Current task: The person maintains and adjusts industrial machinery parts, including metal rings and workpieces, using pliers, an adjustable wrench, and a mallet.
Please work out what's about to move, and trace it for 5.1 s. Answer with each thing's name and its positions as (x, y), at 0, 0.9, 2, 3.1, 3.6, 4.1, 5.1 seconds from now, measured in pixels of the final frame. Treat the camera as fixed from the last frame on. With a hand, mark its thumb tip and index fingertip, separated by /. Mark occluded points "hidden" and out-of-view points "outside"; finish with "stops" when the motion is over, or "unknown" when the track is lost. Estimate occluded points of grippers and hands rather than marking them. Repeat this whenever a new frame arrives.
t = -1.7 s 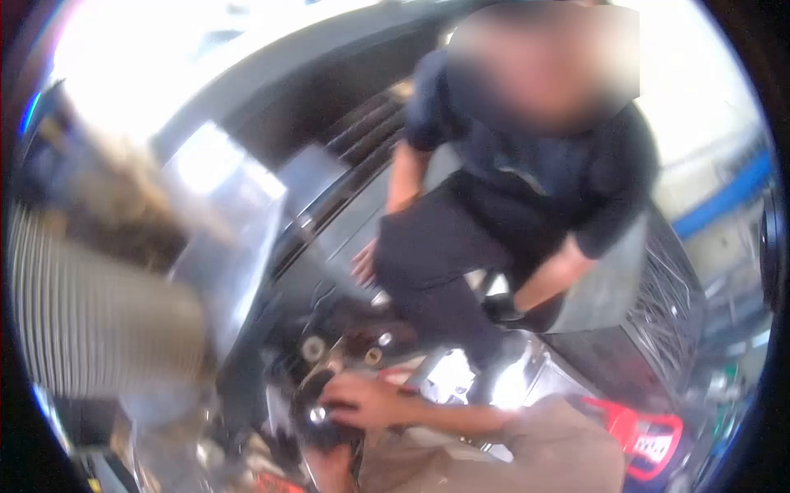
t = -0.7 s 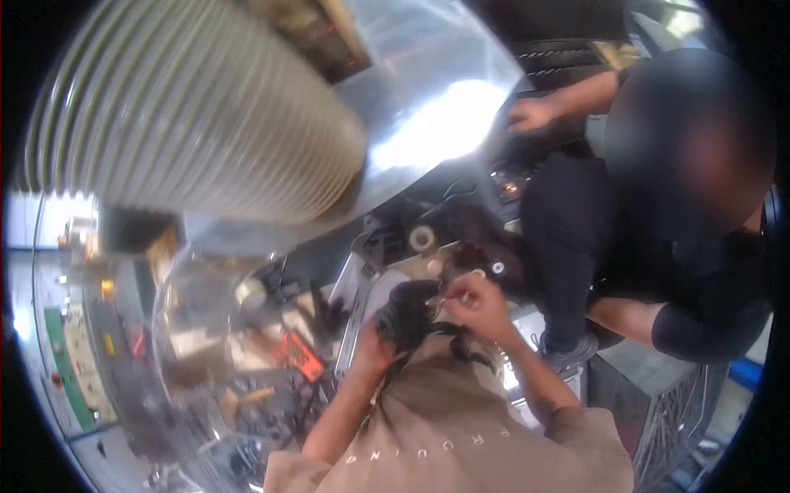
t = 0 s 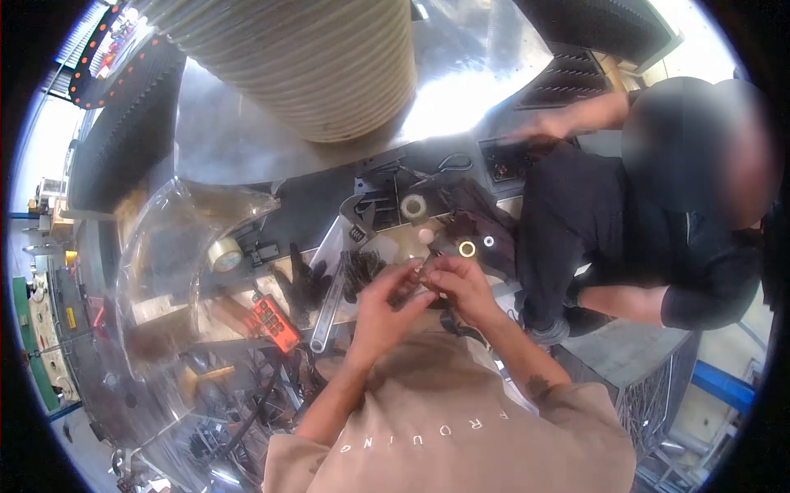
small round metal nozzle: (418, 274) (374, 276) (361, 288) (368, 274) (367, 277) (364, 275) (328, 277)
red-handled pliers: (438, 255) (459, 272) (405, 308) (401, 302) (402, 304) (393, 298) (373, 307)
left hand: (420, 294)/(415, 267) (358, 282)/(373, 270) (364, 303)/(346, 279) (377, 294)/(359, 275) (377, 292)/(366, 278) (370, 289)/(365, 284) (322, 279)/(318, 262)
right hand: (433, 273)/(425, 272) (466, 293)/(468, 278) (432, 337)/(410, 312) (426, 340)/(412, 306) (422, 336)/(408, 307) (415, 338)/(403, 305) (395, 343)/(380, 310)

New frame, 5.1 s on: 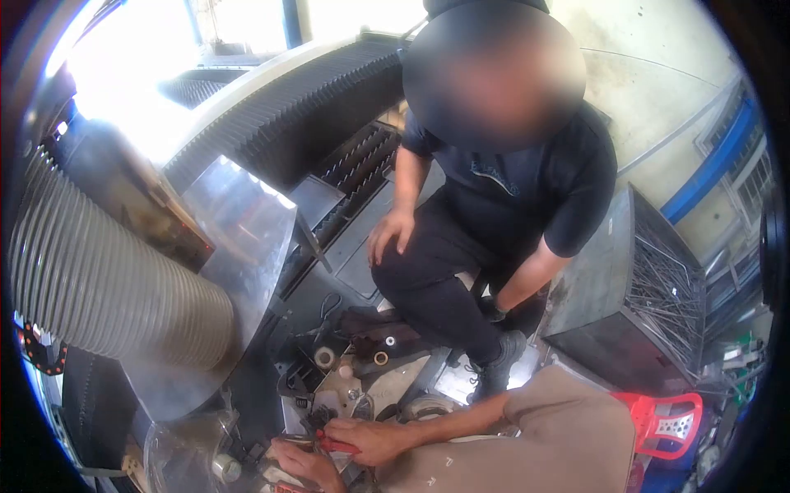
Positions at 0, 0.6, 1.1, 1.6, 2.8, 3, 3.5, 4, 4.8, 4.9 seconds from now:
dark knit work glove: hidden (321, 426) (317, 418) (303, 427) (292, 431) (298, 425) (283, 434) (276, 456) (295, 451) (293, 455)
small round metal nozzle: (279, 440) (337, 376) (330, 380) hidden hidden hidden hidden (271, 421) (264, 441) (262, 443)
red-handled pliers: (323, 442) (367, 388) (360, 391) (343, 406) (333, 438) (330, 432) (312, 425) (305, 410) (298, 427) (296, 428)
left hand: (275, 443)/(272, 435) (314, 449)/(303, 450) (317, 423)/(301, 424) (282, 442)/(275, 431) (297, 438)/(284, 437) (288, 433)/(294, 430) (257, 439)/(267, 421) (268, 455)/(271, 446) (251, 453)/(259, 434) (250, 454)/(256, 432)
right hand: (353, 455)/(324, 441) (388, 407)/(365, 396) (373, 411)/(362, 398) (366, 422)/(343, 408) (360, 446)/(337, 437) (355, 439)/(332, 427) (338, 427)/(314, 419) (338, 415)/(313, 407) (330, 429)/(302, 422) (331, 432)/(302, 424)

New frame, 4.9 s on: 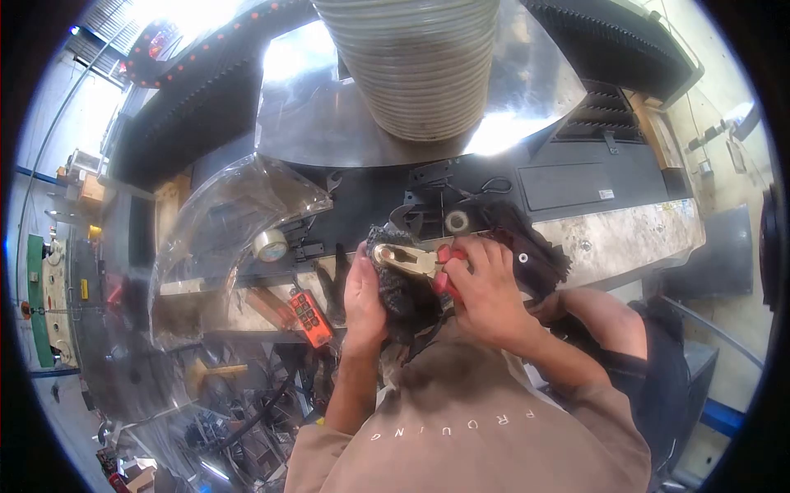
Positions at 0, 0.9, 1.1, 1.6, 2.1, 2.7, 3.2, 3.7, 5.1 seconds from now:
dark knit work glove: (402, 288) (394, 298) (402, 295) (389, 276) (387, 281) (357, 281) (358, 304) hidden (410, 269)
small round metal nozzle: (381, 253) hidden hidden hidden hidden hidden hidden (445, 244) (462, 231)
red-handled pliers: (433, 265) (430, 295) (430, 292) (428, 302) (419, 297) (388, 296) (387, 275) (465, 280) (478, 266)
left hand: (358, 255)/(380, 238) (348, 299)/(362, 268) (374, 283)/(360, 268) (385, 264)/(384, 262) (360, 261)/(373, 269) (316, 258)/(341, 267) (328, 256)/(360, 258) (408, 279)/(403, 269) (386, 342)/(384, 337)
right hand: (461, 295)/(450, 267) (443, 325)/(428, 290) (444, 325)/(430, 292) (426, 324)/(411, 293) (407, 319)/(399, 285) (385, 317)/(368, 279) (411, 293)/(391, 272) (470, 305)/(461, 288) (477, 289)/(467, 272)

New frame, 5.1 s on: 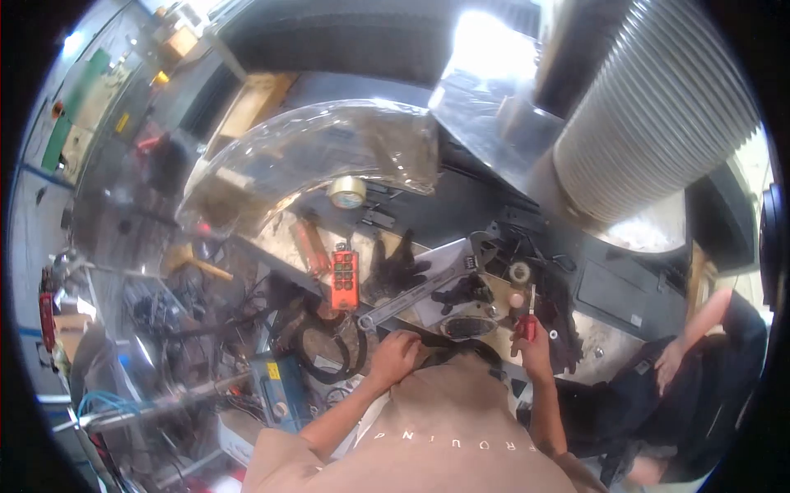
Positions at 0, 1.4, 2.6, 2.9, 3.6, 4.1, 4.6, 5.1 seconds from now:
small round metal nozzle: (533, 287) (491, 304) (555, 287) (552, 277) (520, 271) (473, 263) (491, 243) (496, 242)
red-handled pliers: (528, 323) (472, 338) (552, 323) (549, 311) (515, 310) (494, 293) (511, 278) (528, 269)
silver combination wrench: (393, 207) hidden (410, 207) (410, 213) (450, 314) (459, 305) (474, 298) (478, 290)
left hand: (417, 344)/(416, 338) (445, 221)/(445, 200) (444, 205)/(441, 193) (441, 220)/(440, 216) (466, 266)/(460, 277) (481, 279)/(487, 280) (475, 257)/(498, 273) (468, 243)/(497, 265)
right hand: (517, 341)/(517, 323) (452, 357)/(460, 341) (540, 342)/(538, 322) (536, 334)/(538, 322) (499, 337)/(500, 315) (492, 317)/(502, 294) (504, 301)/(517, 285) (531, 287)/(538, 281)

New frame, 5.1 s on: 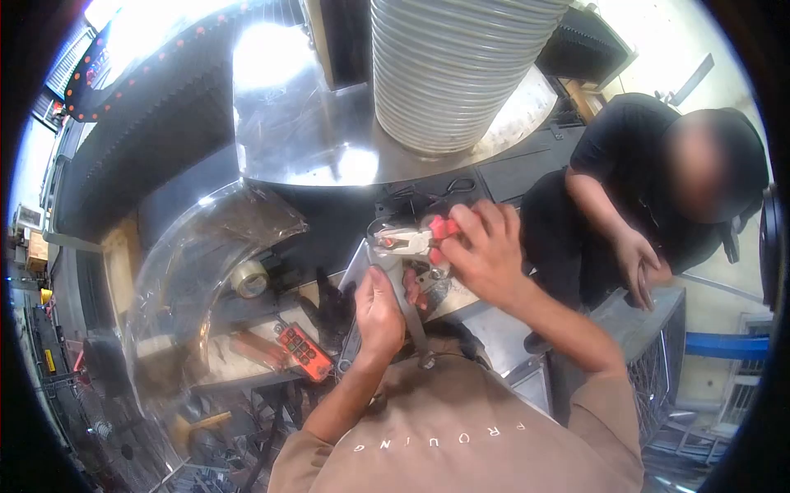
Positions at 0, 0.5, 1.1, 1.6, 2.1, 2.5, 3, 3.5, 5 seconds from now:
small round metal nozzle: (386, 242) (407, 243) (431, 231) (467, 240) (467, 251) (465, 249) (473, 258) hidden (311, 273)
red-handled pliers: (432, 240) (454, 245) (464, 238) (483, 291) (474, 294) (476, 297) (475, 302) (476, 273) (403, 293)
silver combination wrench: (404, 299) (421, 302) (438, 305) (450, 285) (448, 291) (444, 293) (449, 303) (397, 300) (318, 299)
left hand: (363, 266)/(403, 259) (388, 262)/(429, 270) (420, 259)/(450, 268) (470, 284)/(440, 232) (457, 287)/(444, 241) (452, 292)/(435, 235) (453, 301)/(448, 248) (402, 276)/(407, 290) (313, 272)/(302, 273)
right hand: (446, 252)/(449, 244) (466, 261)/(469, 248) (466, 257)/(468, 237) (455, 317)/(449, 256) (446, 297)/(453, 254) (455, 317)/(450, 276) (453, 314)/(453, 282) (462, 305)/(461, 281) (418, 316)/(405, 294)

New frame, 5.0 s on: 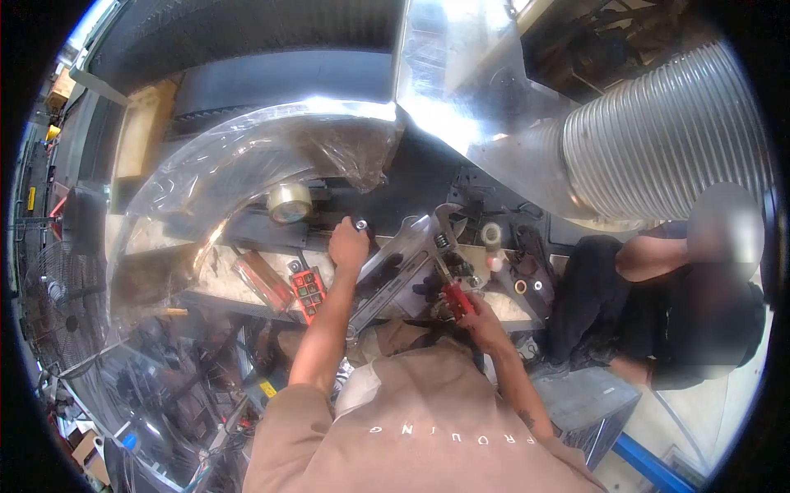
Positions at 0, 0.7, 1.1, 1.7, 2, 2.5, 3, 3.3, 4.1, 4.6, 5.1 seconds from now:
small round metal nozzle: (360, 226) (428, 249) (449, 272) (455, 290) (447, 290) (435, 298) (432, 296) (432, 289) (413, 258) (411, 256) (341, 245)
red-handled pliers: (453, 293) (452, 294) (460, 313) (464, 330) (464, 341) (458, 352) (456, 352) (455, 343) (432, 307) (425, 306) (353, 299)
left hand: (363, 226)/(350, 221) (427, 260)/(421, 243) (447, 285)/(446, 261) (454, 305)/(454, 277) (446, 305)/(443, 276) (434, 313)/(427, 280) (431, 311)/(424, 279) (431, 305)/(424, 271) (453, 330)/(452, 316) (441, 323)/(439, 322) (367, 310)/(362, 300)
right hand: (459, 323)/(452, 294) (475, 336)/(452, 292) (486, 363)/(455, 328) (500, 384)/(447, 330) (496, 394)/(452, 352) (472, 411)/(449, 362) (469, 409)/(445, 366) (457, 386)/(448, 355) (436, 335)/(453, 314) (425, 334)/(450, 297) (418, 299)/(423, 283)

